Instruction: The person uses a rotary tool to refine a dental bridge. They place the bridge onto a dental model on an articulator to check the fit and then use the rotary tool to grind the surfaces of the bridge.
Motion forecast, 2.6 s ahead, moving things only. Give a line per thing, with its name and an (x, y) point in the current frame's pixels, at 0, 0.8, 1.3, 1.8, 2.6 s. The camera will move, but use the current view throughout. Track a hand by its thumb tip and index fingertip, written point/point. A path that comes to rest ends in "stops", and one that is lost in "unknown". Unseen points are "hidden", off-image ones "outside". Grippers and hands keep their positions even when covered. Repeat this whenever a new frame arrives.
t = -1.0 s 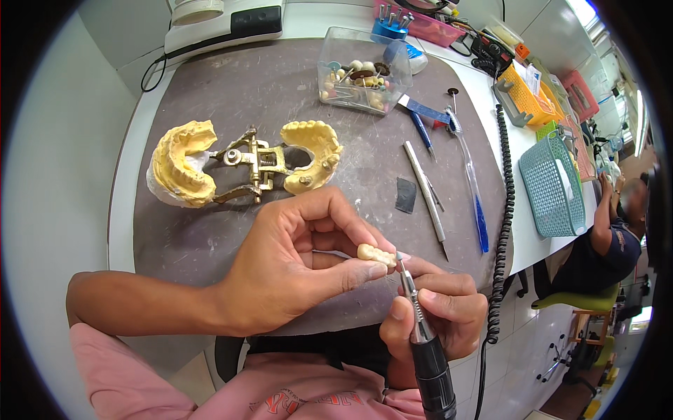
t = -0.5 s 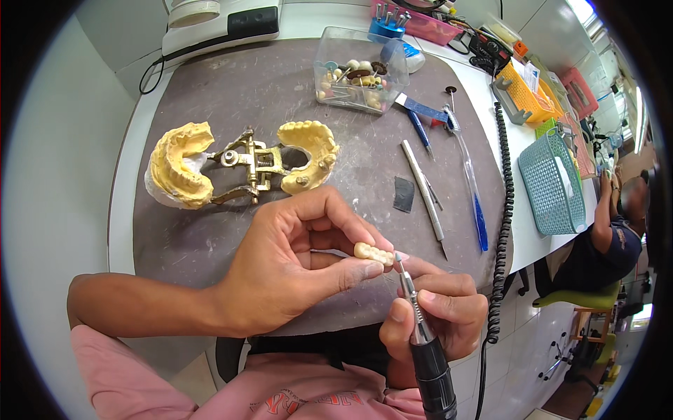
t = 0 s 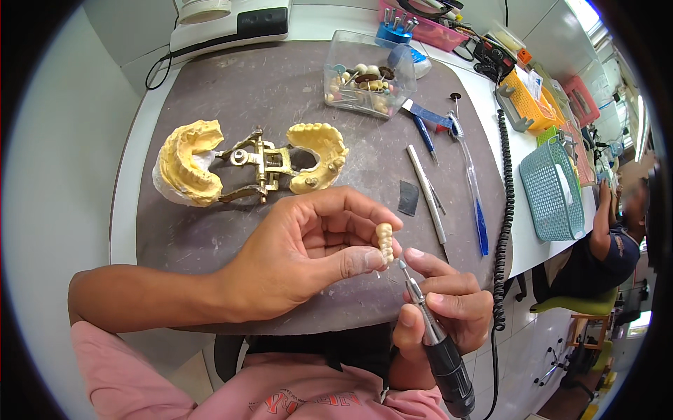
black and silver rotary tool: (439, 341) (419, 339) stops
right hand: (391, 305)/(433, 298) (369, 299)/(416, 296) stops

